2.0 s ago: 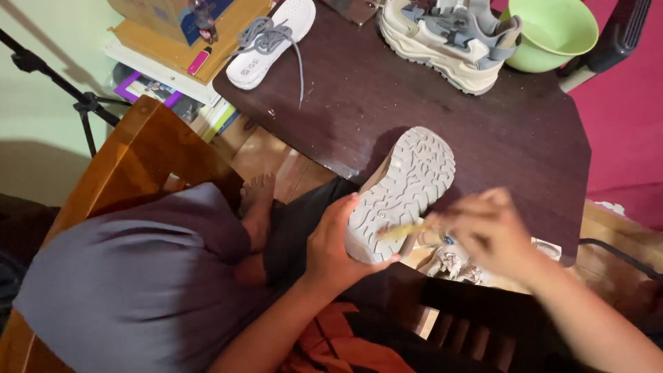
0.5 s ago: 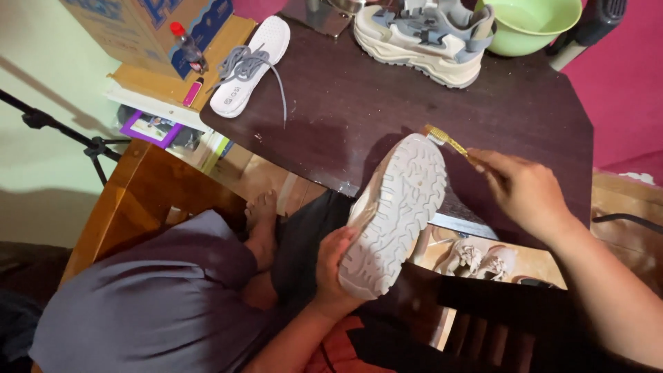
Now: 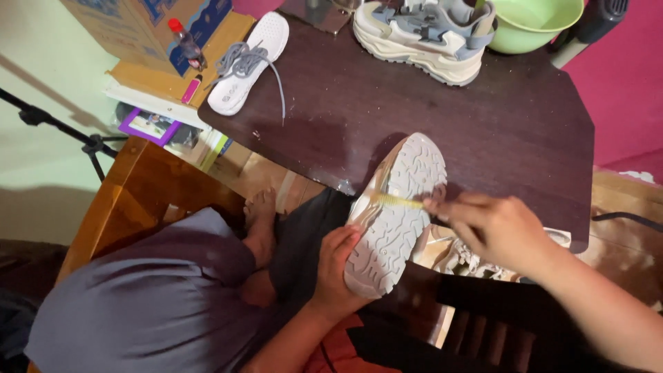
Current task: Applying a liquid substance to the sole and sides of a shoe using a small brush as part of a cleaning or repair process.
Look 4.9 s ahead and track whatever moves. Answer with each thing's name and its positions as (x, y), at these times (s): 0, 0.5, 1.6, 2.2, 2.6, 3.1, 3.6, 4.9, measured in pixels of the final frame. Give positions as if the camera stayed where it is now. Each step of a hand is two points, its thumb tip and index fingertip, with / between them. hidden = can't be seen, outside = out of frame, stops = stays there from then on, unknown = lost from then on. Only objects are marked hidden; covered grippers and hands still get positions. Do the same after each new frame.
yellow toothbrush: (410, 204) (407, 219) (421, 196) (434, 165) (440, 166) (439, 179) (404, 259) (407, 253)
left hand: (387, 280)/(356, 235) (403, 271)/(362, 217) (383, 276)/(351, 228) (381, 287)/(352, 232) (400, 272)/(367, 212) (397, 278)/(369, 221) (383, 272)/(370, 232) (383, 269)/(377, 234)
right hand: (445, 217)/(426, 207) (445, 241)/(423, 222) (462, 217)/(433, 211) (462, 187)/(450, 176) (477, 187)/(471, 186) (475, 188)/(458, 177) (414, 244)/(421, 243) (418, 232)/(445, 231)

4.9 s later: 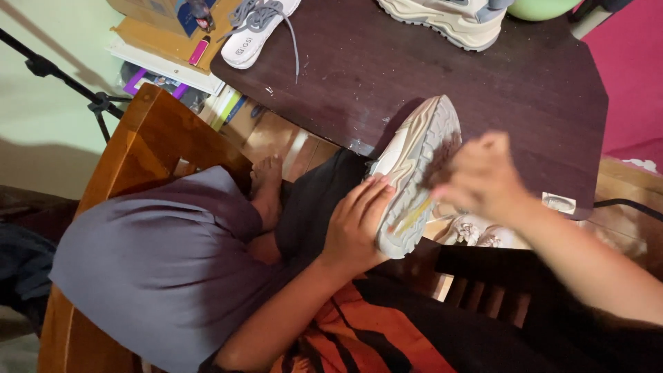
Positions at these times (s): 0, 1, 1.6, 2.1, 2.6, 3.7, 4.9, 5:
yellow toothbrush: (418, 212) (424, 195) (457, 146) (444, 177) (485, 116) (451, 142) (448, 152) (455, 143)
left hand: (397, 221)/(393, 186) (394, 223)/(401, 190) (395, 226)/(398, 189) (398, 236)/(399, 200) (391, 231)/(398, 200) (398, 238)/(394, 200) (395, 249)/(391, 200) (401, 241)/(390, 199)
right hand: (430, 191)/(457, 191) (437, 178)/(462, 182) (475, 134)/(503, 142) (462, 174)/(488, 170) (503, 114)/(515, 126) (475, 154)/(458, 144) (475, 157)/(461, 151) (478, 149)/(469, 143)

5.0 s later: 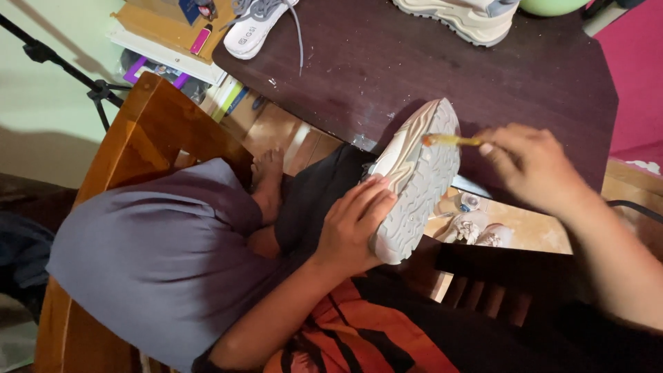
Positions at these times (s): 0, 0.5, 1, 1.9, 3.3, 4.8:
cream and grey sneaker: (414, 179) (415, 178) (413, 178) (410, 175) (408, 167) (409, 170)
yellow toothbrush: (461, 141) (432, 192) (432, 189) (454, 159) (410, 227) (426, 171)
left hand: (404, 241)/(394, 197) (402, 240)/(388, 194) (399, 235)/(388, 192) (401, 242)/(378, 186) (399, 238)/(374, 178) (404, 238)/(373, 178)
right hand: (484, 148)/(475, 142) (453, 191)/(441, 190) (458, 174)/(442, 181) (477, 161)/(464, 158) (425, 221)/(419, 225) (451, 165)/(439, 162)

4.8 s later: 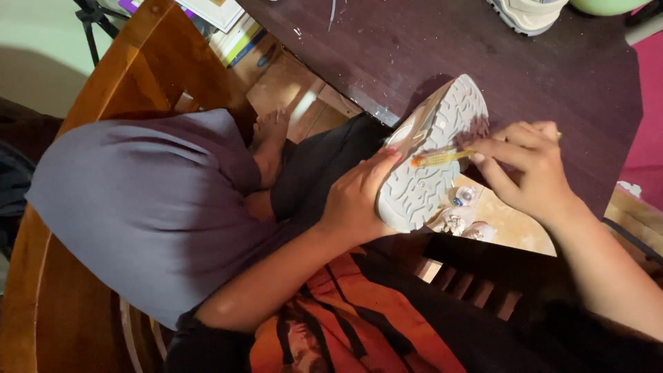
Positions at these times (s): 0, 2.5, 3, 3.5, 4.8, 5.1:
cream and grey sneaker: (433, 152) (471, 86) (471, 86) (471, 86) (452, 140) (448, 143)
yellow toothbrush: (452, 155) (563, 91) (562, 96) (561, 90) (445, 188) (441, 189)
left hand: (415, 222)/(396, 155) outside (140, 109)/(148, 85) (246, 226)/(257, 202) (424, 192)/(403, 134) (419, 192)/(405, 143)
right hand: (480, 153)/(468, 149) (577, 108)/(568, 92) (575, 108)/(565, 94) (577, 109)/(566, 94) (464, 184)/(475, 184) (451, 183)/(461, 182)

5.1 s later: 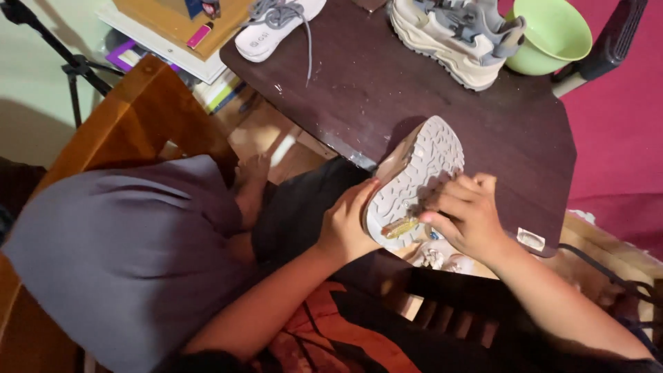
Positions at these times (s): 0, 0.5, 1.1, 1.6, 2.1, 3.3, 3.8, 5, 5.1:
yellow toothbrush: (412, 223) (448, 186) (433, 209) (433, 203) (465, 147) (463, 143) (470, 134) (458, 157) (474, 141)
left hand: (393, 226)/(377, 183) (397, 233)/(381, 182) (398, 238)/(374, 180) (397, 230)/(378, 182) (400, 231)/(378, 181) (399, 225)/(383, 193) (385, 225)/(381, 210) (393, 237)/(364, 186) (391, 230)/(351, 181)
right hand: (420, 217)/(430, 216) (450, 186)/(461, 180) (440, 207)/(453, 204) (439, 199)/(451, 194) (482, 154)/(488, 159) (467, 165)/(470, 162) (478, 157)/(481, 158) (486, 177)/(478, 172) (496, 159)/(492, 154)

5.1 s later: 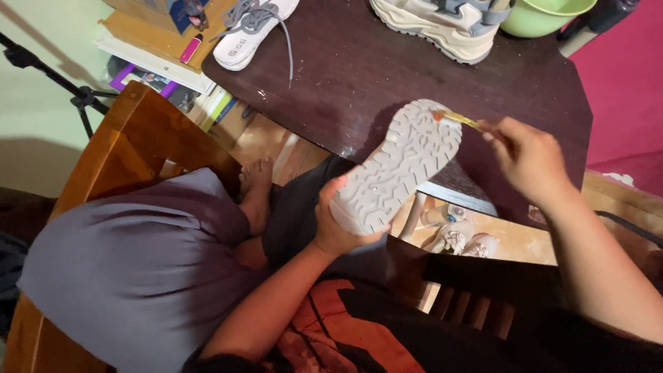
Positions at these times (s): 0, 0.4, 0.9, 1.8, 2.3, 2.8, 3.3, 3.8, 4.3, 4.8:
cream and grey sneaker: (397, 168) (381, 164) (376, 160) (364, 123) (366, 131) (376, 121) (399, 168) (402, 174) stops
yellow toothbrush: (466, 122) (453, 124) (407, 172) (620, 1) outside (527, 48) (467, 145) (419, 194) (434, 161) (443, 146)
left hand: (387, 224)/(339, 180) (380, 214)/(327, 170) (364, 209)/(321, 170) (301, 160)/(333, 160) (315, 226)/(322, 230) (358, 157)/(311, 98) (350, 198)/(340, 178) (355, 204)/(346, 191) (359, 205)/(350, 190) (355, 208)/(344, 194)
right hand: (491, 139)/(486, 134) (470, 151)/(471, 145) (435, 185)/(436, 196) (631, 19)/(628, 9) outside unknown

